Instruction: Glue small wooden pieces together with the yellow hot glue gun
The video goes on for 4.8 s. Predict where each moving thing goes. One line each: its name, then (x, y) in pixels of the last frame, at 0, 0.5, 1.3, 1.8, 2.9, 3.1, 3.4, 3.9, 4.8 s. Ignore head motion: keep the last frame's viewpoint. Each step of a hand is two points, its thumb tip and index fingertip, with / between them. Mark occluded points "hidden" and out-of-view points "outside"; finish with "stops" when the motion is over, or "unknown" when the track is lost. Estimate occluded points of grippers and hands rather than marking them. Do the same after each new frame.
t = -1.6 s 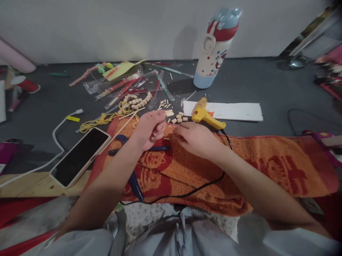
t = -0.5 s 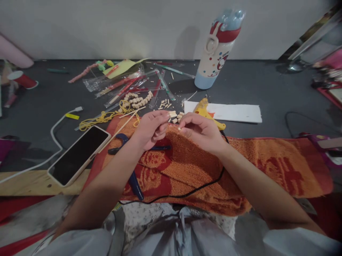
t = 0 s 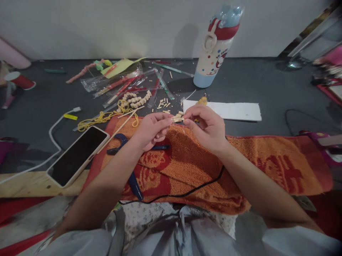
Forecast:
small bundle of wooden sticks: (177, 119) (178, 119) (178, 122) (178, 125) (179, 131) (180, 128) (181, 126) (180, 124) (179, 122)
left hand: (178, 121)/(173, 121) (178, 121)/(173, 122) (181, 125)/(176, 125) (181, 127)/(175, 127) (185, 135)/(179, 132) (185, 129)/(176, 130) (184, 126)/(176, 126) (184, 127)/(177, 124) (185, 124)/(176, 122)
right hand: (185, 120)/(184, 121) (185, 119)/(185, 120) (182, 122)/(183, 125) (181, 124)/(179, 124) (180, 133)/(176, 129) (180, 129)/(177, 126) (181, 128)/(179, 126) (182, 127)/(175, 122) (182, 125)/(174, 122)

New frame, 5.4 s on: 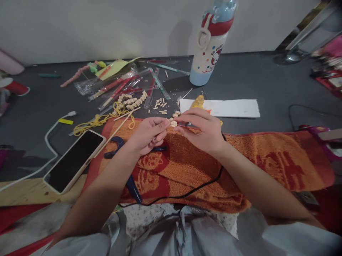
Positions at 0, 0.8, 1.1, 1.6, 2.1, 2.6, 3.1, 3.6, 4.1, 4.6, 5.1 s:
small bundle of wooden sticks: (174, 124) (174, 124) (175, 124) (175, 126) (172, 122) (172, 119) (166, 116) (172, 121) (176, 128) stops
left hand: (176, 121)/(170, 130) (177, 123)/(176, 124) (177, 123)/(176, 124) (178, 124)/(174, 129) (174, 120)/(166, 126) (173, 121)/(172, 117) (169, 117)/(168, 118) (174, 121)/(171, 123) (179, 127)/(176, 129) (179, 125)/(173, 128) (180, 134)/(177, 127)
right hand: (175, 125)/(173, 122) (178, 124)/(175, 126) (180, 122)/(176, 127) (184, 124)/(181, 130) (196, 109)/(197, 115) (222, 88)/(223, 100) (189, 130)/(188, 135) (182, 126)/(185, 129) (176, 127)/(177, 129) (180, 125)/(180, 129) (183, 126)/(179, 131)

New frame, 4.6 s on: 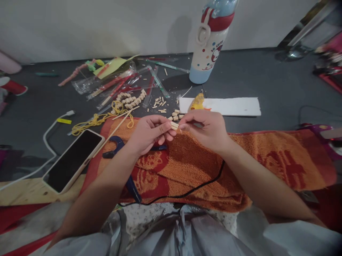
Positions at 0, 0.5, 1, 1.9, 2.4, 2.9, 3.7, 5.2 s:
left hand: (177, 124)/(172, 127) (179, 133)/(175, 126) (181, 136)/(178, 127) (180, 133)/(176, 127) (180, 133)/(178, 127) (176, 132)/(182, 126) (167, 128)/(168, 130) (173, 127)/(176, 127)
right hand: (179, 124)/(179, 128) (182, 125)/(178, 130) (183, 128)/(179, 132) (186, 126)/(183, 131) (187, 120)/(189, 124) (180, 129)/(180, 127) (180, 128)/(180, 126) (177, 125)/(175, 125)

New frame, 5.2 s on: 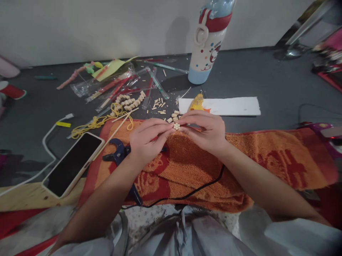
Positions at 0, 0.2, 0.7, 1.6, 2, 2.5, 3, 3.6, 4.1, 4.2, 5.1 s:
small bundle of wooden sticks: (176, 127) (177, 127) (176, 125) (175, 124) (172, 122) (174, 121) (176, 124) (177, 126) (168, 116) (162, 113) (165, 118)
left hand: (173, 129)/(176, 129) (173, 129)/(176, 129) (176, 129)/(175, 124) (176, 126)/(174, 118) (174, 124)/(173, 117) (175, 123)/(171, 119) (179, 128)/(172, 124) (181, 130)/(174, 126) (169, 117)/(165, 114) (162, 112)/(160, 111) (166, 116)/(167, 116)
right hand: (177, 127)/(175, 127) (178, 126)/(175, 127) (178, 127)/(174, 126) (183, 123)/(180, 127) (219, 91)/(219, 97) (181, 128)/(179, 126) (180, 123)/(179, 125) (186, 127)/(186, 129) (196, 114)/(198, 121) (202, 111)/(203, 120) (179, 135)/(182, 138)

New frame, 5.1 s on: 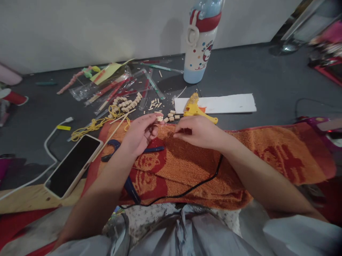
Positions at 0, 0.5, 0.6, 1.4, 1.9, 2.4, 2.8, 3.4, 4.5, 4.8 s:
small bundle of wooden sticks: (160, 118) (169, 128) (170, 128) (171, 127) (172, 129) (172, 130) (173, 130) (172, 130) (169, 131) (169, 130)
left hand: (160, 116)/(162, 116) (172, 128)/(173, 126) (173, 128)/(174, 127) (174, 127)/(170, 135) (174, 129)/(171, 133) (174, 131)/(171, 133) (174, 132)/(171, 132) (173, 130)/(173, 134) (165, 122)/(161, 131) (170, 130)/(162, 129)
right hand: (174, 135)/(178, 137) (171, 130)/(169, 128) stops

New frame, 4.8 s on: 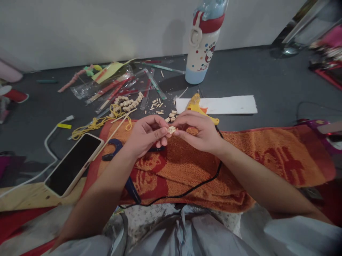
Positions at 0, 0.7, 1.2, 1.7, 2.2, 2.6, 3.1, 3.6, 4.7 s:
small bundle of wooden sticks: (172, 129) (170, 128) (134, 125) (98, 163) (104, 197) (136, 204) (143, 193) (154, 160) hidden
blue-handled cutting pliers: (120, 152) (120, 152) (120, 152) (124, 157) (131, 153) (131, 147) stops
orange towel with red print: (202, 166) (202, 166) (202, 166) (202, 166) (202, 166) (202, 166) (202, 166) (196, 160) (194, 160)
left hand: (173, 130)/(164, 129) (176, 129)/(167, 127) (135, 123)/(129, 126) (99, 163)/(95, 161) (104, 203)/(106, 193) (133, 211)/(135, 196) (141, 198)/(142, 187) (155, 164)/(157, 158) (197, 129)/(195, 130)
right hand: (173, 133)/(172, 130) (173, 132)/(172, 130) (147, 170)/(149, 168) (130, 189)/(138, 179) (147, 175)/(148, 150) (151, 176)/(142, 137) (148, 173)/(149, 141) (248, 132)/(247, 132) (257, 128)/(254, 127)

